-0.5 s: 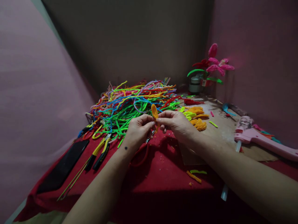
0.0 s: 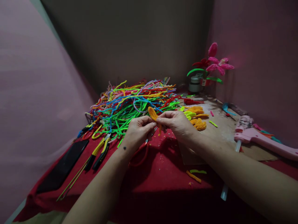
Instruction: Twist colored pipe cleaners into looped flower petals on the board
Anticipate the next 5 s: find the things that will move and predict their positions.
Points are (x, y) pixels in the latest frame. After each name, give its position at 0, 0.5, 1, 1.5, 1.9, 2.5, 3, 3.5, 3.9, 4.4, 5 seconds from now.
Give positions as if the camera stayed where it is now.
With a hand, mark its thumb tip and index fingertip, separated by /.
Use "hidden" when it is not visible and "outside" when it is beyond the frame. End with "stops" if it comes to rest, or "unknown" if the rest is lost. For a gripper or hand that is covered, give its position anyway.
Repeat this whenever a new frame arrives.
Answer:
orange pipe cleaner petal: (154, 116) (154, 117) (153, 117) (153, 118) (154, 120) (151, 118) (154, 120) (153, 121) (154, 124) (155, 125) (159, 118)
left hand: (158, 124)/(157, 128) (159, 125)/(156, 129) (157, 123)/(157, 120) (158, 122)/(157, 123) (158, 123)/(157, 125) (158, 121)/(157, 123) (157, 122)/(158, 123) (156, 121)/(155, 121) (155, 121)/(153, 123) (152, 118)/(152, 123) (159, 125)/(158, 128)
right hand: (156, 119)/(158, 123) (156, 122)/(160, 124) (156, 123)/(158, 125) (159, 124)/(160, 130) (159, 124)/(159, 128) (156, 129)/(155, 130) (158, 128)/(158, 133) (154, 129)/(159, 133) (153, 130)/(158, 133) (153, 130)/(159, 132) (157, 120)/(162, 125)

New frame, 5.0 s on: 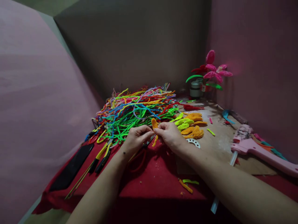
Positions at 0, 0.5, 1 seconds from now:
orange pipe cleaner petal: (155, 126) (162, 117) (160, 120)
left hand: (155, 134)/(154, 137) (147, 123)/(148, 128) (167, 137)/(162, 139)
right hand: (153, 129)/(158, 133) (159, 120)/(163, 126) (157, 123)/(161, 126)

